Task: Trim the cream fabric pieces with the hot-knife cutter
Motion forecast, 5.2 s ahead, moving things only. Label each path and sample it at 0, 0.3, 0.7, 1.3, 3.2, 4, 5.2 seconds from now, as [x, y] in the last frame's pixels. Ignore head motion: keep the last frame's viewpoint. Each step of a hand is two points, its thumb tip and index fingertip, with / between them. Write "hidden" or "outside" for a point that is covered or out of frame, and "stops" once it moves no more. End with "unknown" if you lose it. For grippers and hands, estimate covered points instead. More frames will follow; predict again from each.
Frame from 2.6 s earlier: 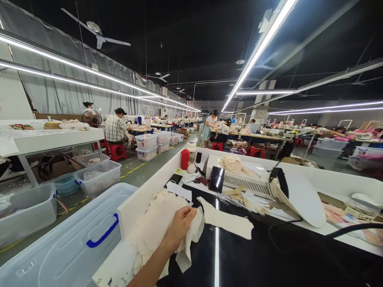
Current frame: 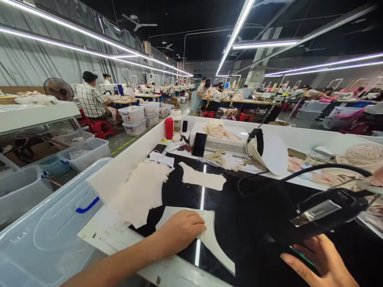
cream fabric piece: [202, 235] [202, 234] [200, 233] [200, 235] [192, 229] [189, 229] [186, 230]
black hot-knife cutter: [320, 214] [318, 213] [266, 196] [253, 187] hidden [244, 186] [244, 187]
left hand: [198, 230]/[206, 232] [205, 227]/[212, 231] [208, 226]/[211, 232] [210, 229]/[213, 232] [214, 233]/[214, 233] [206, 226]/[210, 231] [208, 228]/[213, 227]

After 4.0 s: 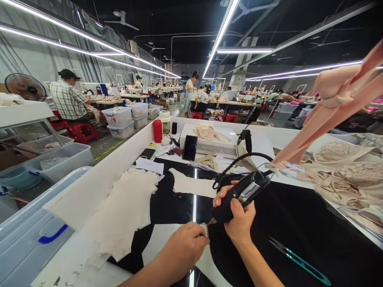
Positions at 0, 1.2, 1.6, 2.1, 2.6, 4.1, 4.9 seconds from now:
cream fabric piece: [183, 247] [179, 249] [178, 250] [178, 250] stops
black hot-knife cutter: [241, 195] [241, 196] [241, 195] [241, 196] [244, 196] [236, 196] [231, 193]
left hand: [201, 241]/[206, 246] [203, 244]/[209, 242] [202, 243]/[209, 238] [203, 243]/[208, 238] [202, 243]/[207, 239] [199, 242]/[206, 235] [199, 241]/[205, 238]
right hand: [231, 196]/[233, 185] [227, 197]/[231, 188] [227, 197]/[232, 188] [228, 196]/[233, 187] [231, 195]/[236, 186] [223, 194]/[228, 187] [218, 193]/[224, 186]

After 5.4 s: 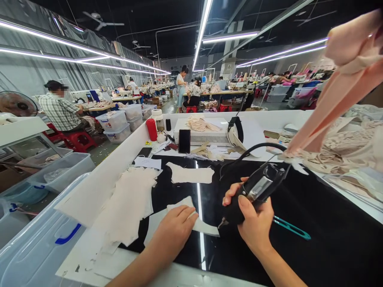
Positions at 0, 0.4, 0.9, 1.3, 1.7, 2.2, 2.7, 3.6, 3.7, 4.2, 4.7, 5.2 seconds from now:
black hot-knife cutter: [254, 191] [250, 192] [248, 192] [248, 191] [248, 191] [252, 195] [253, 198] [240, 190] [240, 190] [244, 191] stops
left hand: [191, 221]/[198, 216] [215, 245]/[218, 236] [208, 239]/[212, 230] [209, 238]/[214, 230] [209, 238]/[214, 230] [208, 239]/[215, 230] [207, 227]/[209, 229] [204, 227]/[206, 228] stops
right hand: [236, 192]/[242, 182] [232, 195]/[238, 185] [230, 195]/[236, 185] [231, 194]/[237, 185] [231, 195]/[237, 185] [234, 197]/[240, 186] [234, 199]/[240, 189] [225, 192]/[232, 182] [223, 192]/[230, 182] [226, 192]/[233, 183] [230, 194]/[237, 184] [229, 193]/[236, 185]

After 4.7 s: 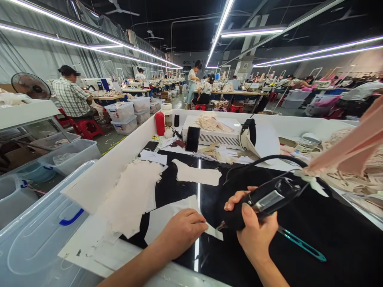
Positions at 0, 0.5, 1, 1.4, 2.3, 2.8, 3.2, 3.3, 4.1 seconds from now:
cream fabric piece: [175, 212] [175, 212] [175, 211] [175, 212] [193, 212] [189, 236] [185, 233] [185, 233] [183, 238]
black hot-knife cutter: [262, 202] [260, 201] [252, 205] [265, 210] [265, 190] [251, 191] [245, 188] [244, 188] [238, 192]
left hand: [205, 228]/[208, 230] [205, 228]/[208, 230] [205, 228]/[210, 229] [205, 228]/[208, 230] [186, 226]/[194, 224] [203, 228]/[211, 218] [198, 233]/[204, 218] stops
right hand: [242, 200]/[250, 191] [241, 199]/[249, 191] [232, 203]/[239, 193] [245, 208]/[252, 197] [247, 189]/[253, 182] [237, 190]/[240, 188] [230, 189]/[235, 184] [228, 189]/[234, 184] [224, 194]/[228, 188]

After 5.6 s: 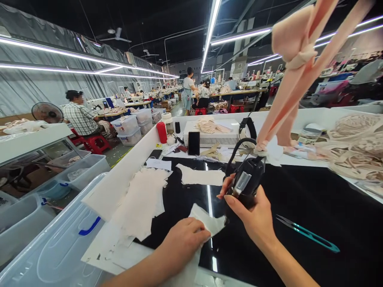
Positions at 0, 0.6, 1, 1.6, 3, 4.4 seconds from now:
black hot-knife cutter: [244, 185] [260, 202] [270, 213] [278, 214] [229, 180] [243, 186]
left hand: [202, 239]/[209, 239] [201, 216]/[213, 215] [200, 217]/[209, 216] [201, 218]/[210, 216] [198, 218]/[209, 216] [206, 223]/[211, 223]
right hand: [224, 194]/[231, 183] [237, 205]/[243, 195] [246, 211]/[252, 202] [252, 212]/[257, 203] [216, 178]/[224, 173] [227, 186]/[233, 179]

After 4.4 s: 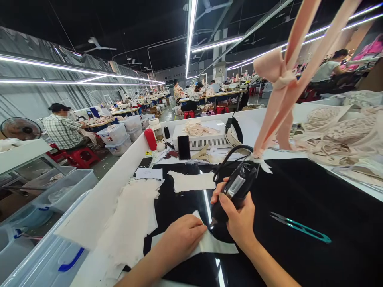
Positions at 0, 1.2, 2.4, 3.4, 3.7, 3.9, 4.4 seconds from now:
cream fabric piece: [196, 242] [196, 241] [185, 233] stops
black hot-knife cutter: [235, 190] [234, 192] [258, 205] [249, 204] [247, 202] [249, 201] [240, 200]
left hand: [203, 233]/[209, 232] [199, 238]/[210, 238] [206, 244]/[214, 246] [203, 244]/[214, 245] [201, 244]/[213, 245] stops
right hand: [218, 191]/[224, 183] [217, 195]/[223, 187] [236, 206]/[243, 196] [229, 204]/[236, 195] [228, 204]/[234, 195] [228, 202]/[235, 193] [224, 200]/[230, 192]

